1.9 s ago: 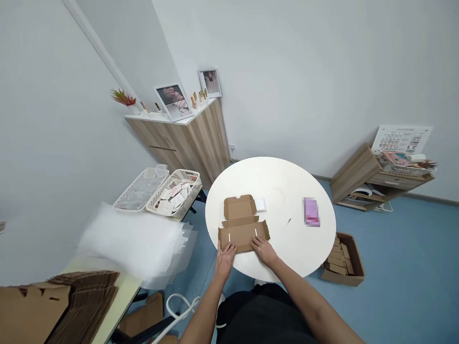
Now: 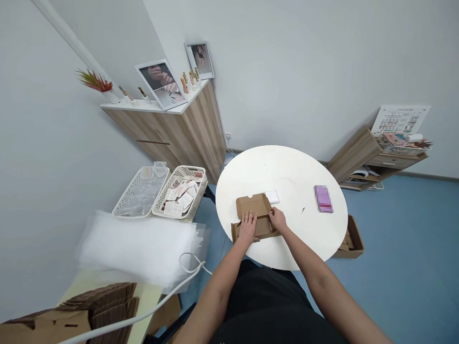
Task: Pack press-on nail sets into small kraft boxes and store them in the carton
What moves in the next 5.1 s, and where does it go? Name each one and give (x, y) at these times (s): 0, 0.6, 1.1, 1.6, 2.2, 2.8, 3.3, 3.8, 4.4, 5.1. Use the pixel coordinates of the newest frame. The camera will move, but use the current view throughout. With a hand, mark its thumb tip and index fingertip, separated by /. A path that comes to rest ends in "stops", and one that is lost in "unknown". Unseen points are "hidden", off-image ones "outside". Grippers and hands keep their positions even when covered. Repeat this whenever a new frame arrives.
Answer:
left hand: (258, 242)/(257, 213) (258, 242)/(256, 214) (259, 241)/(257, 215) (259, 244)/(257, 216) (259, 245)/(256, 217) (261, 246)/(257, 217) (260, 247)/(258, 217) (261, 242)/(257, 219) (239, 239)/(237, 238) (243, 241)/(241, 235)
right hand: (270, 212)/(269, 212) (270, 221)/(269, 223) (276, 231)/(278, 233) (273, 228)/(270, 224) (280, 221)/(274, 227) (269, 225)/(272, 226) (266, 227)/(267, 217) (267, 245)/(258, 218) stops

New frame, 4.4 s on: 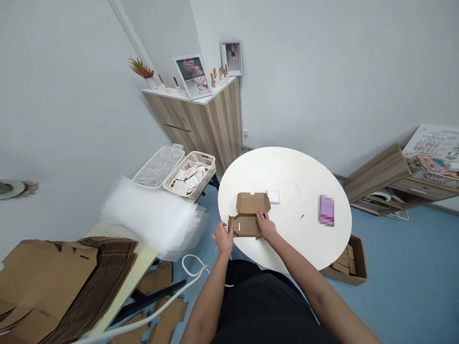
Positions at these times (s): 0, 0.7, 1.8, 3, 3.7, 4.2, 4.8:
small kraft mailer box: (250, 218) (249, 217) (251, 214) (252, 211) (253, 206) stops
white foam-wrapped packet: (273, 197) (273, 197) (273, 197) (273, 197) (273, 196) (279, 192) (254, 214)
left hand: (231, 227)/(229, 226) (235, 231)/(234, 225) (241, 226)/(238, 219) (251, 225)/(247, 209) (252, 221)/(245, 205) (253, 221)/(245, 204) (244, 225)/(241, 214)
right hand: (257, 240)/(254, 213) (257, 241)/(254, 212) (256, 239)/(254, 212) (256, 234)/(254, 208) (274, 197)/(279, 197) (282, 193)/(285, 196) (258, 215)/(260, 214)

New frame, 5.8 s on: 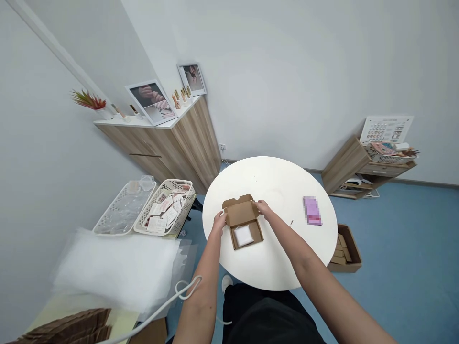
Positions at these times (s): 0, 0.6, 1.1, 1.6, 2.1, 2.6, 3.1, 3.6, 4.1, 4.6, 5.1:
small kraft mailer box: (243, 223) (246, 227) (247, 235) (248, 239) (247, 238) (247, 235) stops
left hand: (228, 212)/(224, 209) (230, 223)/(231, 216) (233, 248)/(236, 236) (237, 261)/(236, 243) (240, 255)/(235, 240) (231, 240)/(231, 235) (231, 229)/(233, 231) (232, 227)/(232, 231) (234, 230)/(232, 231) stops
right hand: (253, 202)/(257, 201) (258, 216)/(254, 211) (267, 237)/(256, 228) (270, 249)/(260, 234) (267, 246)/(260, 230) (264, 230)/(258, 226) (257, 222)/(256, 224) (256, 221)/(258, 224) (257, 227)/(258, 224) stops

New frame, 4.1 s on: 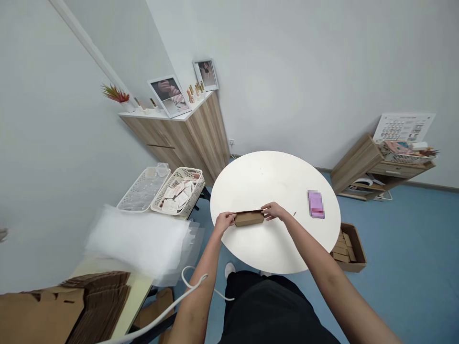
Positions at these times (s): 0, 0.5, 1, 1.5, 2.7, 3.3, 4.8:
small kraft mailer box: (249, 218) (249, 218) (249, 218) (249, 220) (248, 220) (261, 220) (378, 254)
left hand: (238, 214)/(236, 215) (237, 213)/(236, 214) (237, 214)/(235, 216) (237, 216)/(235, 218) (234, 229)/(237, 216) (251, 223)/(256, 215) (359, 268)/(352, 257)
right hand: (260, 213)/(261, 210) (260, 213)/(260, 211) (259, 213)/(260, 211) (263, 213)/(259, 212) (266, 225)/(257, 216) (271, 229)/(273, 212) (396, 263)/(383, 255)

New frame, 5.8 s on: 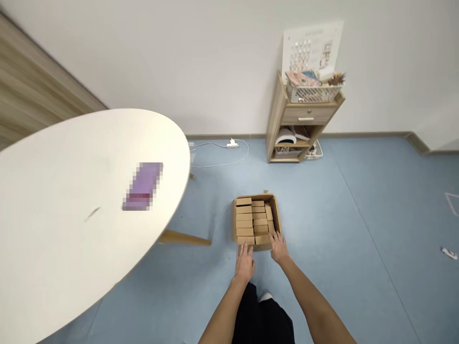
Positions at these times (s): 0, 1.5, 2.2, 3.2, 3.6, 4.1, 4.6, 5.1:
right hand: (276, 251)/(268, 234) outside outside unknown

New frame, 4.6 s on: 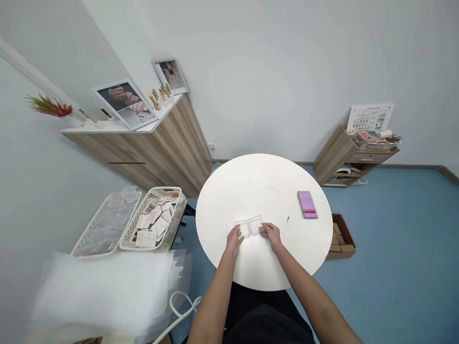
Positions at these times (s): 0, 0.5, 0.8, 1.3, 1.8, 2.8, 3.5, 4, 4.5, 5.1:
press-on nail set card: hidden hidden hidden hidden (150, 224) (232, 233) (243, 229) (242, 230) (252, 230) (252, 230)
left hand: (237, 224)/(240, 226) (216, 230)/(215, 227) (169, 243)/(168, 235) (157, 250)/(151, 241) (148, 243)/(144, 233) (230, 241)/(230, 226) (242, 237)/(242, 225) (243, 242)/(241, 227) (250, 244)/(244, 231) (249, 248)/(253, 233)
right hand: (262, 222)/(262, 226) (253, 220)/(253, 217) (214, 219)/(214, 215) (157, 226)/(158, 217) (154, 227)/(151, 217) (238, 239)/(232, 222) (265, 233)/(264, 224) (261, 230)/(260, 225) (257, 214)/(252, 214) (259, 243)/(252, 233)

